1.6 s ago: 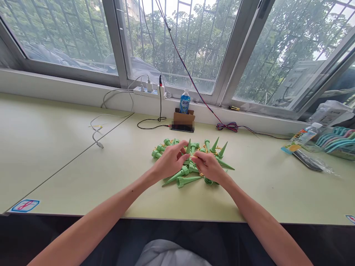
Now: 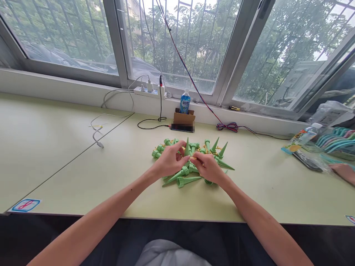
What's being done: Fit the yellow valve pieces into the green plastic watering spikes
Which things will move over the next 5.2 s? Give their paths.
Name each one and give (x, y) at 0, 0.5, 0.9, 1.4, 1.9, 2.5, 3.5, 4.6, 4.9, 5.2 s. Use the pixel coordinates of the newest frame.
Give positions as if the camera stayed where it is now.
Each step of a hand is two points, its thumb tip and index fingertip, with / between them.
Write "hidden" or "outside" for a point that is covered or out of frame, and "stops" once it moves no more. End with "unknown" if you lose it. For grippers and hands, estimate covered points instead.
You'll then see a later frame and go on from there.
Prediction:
left hand: (189, 158)/(186, 152) (189, 158)/(187, 152) (189, 158)/(190, 151) (189, 157)/(196, 151) (189, 154)/(194, 150) (189, 154)/(190, 156) (189, 155)/(190, 157) (190, 156)/(194, 154) stops
right hand: (192, 159)/(198, 165) (192, 159)/(197, 165) (192, 157)/(197, 164) (195, 151)/(197, 160) (193, 153)/(196, 161) (190, 159)/(193, 164) (189, 163)/(198, 168) (191, 157)/(198, 166) stops

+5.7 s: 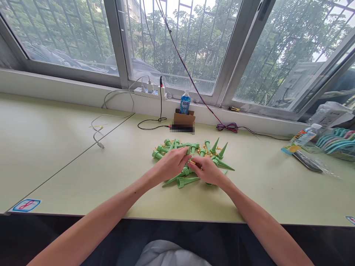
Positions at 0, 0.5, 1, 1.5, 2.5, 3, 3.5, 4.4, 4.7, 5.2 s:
left hand: (190, 155)/(185, 162) (193, 163)/(187, 162) (194, 165)/(194, 157) (195, 163)/(193, 159) (194, 165)/(192, 160) (195, 162)/(192, 155) (196, 163)/(194, 154) (193, 165)/(193, 154) stops
right hand: (189, 164)/(199, 170) (191, 164)/(200, 169) (191, 160)/(197, 167) (190, 165)/(200, 168) (193, 169)/(199, 170) (192, 166)/(200, 167) (193, 167)/(199, 169) (194, 169)/(199, 172) stops

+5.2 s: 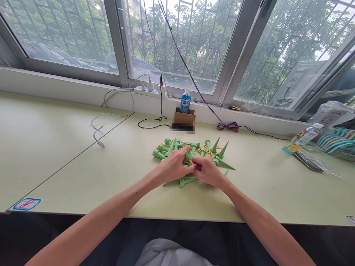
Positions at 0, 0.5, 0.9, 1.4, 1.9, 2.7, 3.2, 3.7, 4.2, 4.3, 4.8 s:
left hand: (194, 165)/(194, 153) (194, 166)/(194, 153) (193, 166)/(194, 153) (194, 166)/(193, 153) (194, 166)/(192, 158) (194, 165)/(188, 165) (194, 162)/(192, 161) (192, 157)/(191, 163) stops
right hand: (196, 169)/(201, 170) (195, 169)/(201, 170) (195, 169)/(201, 170) (195, 168)/(200, 170) (194, 168)/(201, 170) (193, 167)/(200, 170) (191, 167)/(199, 170) (189, 163)/(197, 170) stops

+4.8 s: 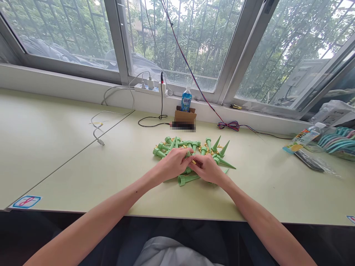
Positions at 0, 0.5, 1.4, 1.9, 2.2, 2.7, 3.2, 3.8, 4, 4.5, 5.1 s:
small yellow valve piece: (194, 162) (194, 161) (194, 157) (195, 155) (195, 155) (196, 158) (195, 161) (193, 155) (193, 155) (197, 150) (196, 151)
left hand: (193, 156)/(193, 162) (193, 156)/(195, 159) (193, 156)/(197, 155) (195, 156)/(198, 152) (195, 158)/(198, 153) (194, 154)/(199, 153) (193, 156)/(195, 160) (192, 153)/(195, 155) (192, 153)/(196, 154) (194, 152)/(198, 144) (193, 147)/(192, 144)
right hand: (189, 163)/(198, 169) (190, 163)/(197, 169) (189, 161)/(194, 169) (193, 156)/(192, 166) (192, 157)/(191, 166) (190, 160)/(194, 167) (191, 161)/(202, 168) (191, 159)/(193, 167) (191, 158)/(191, 166) (198, 149)/(196, 159) (196, 152)/(199, 161)

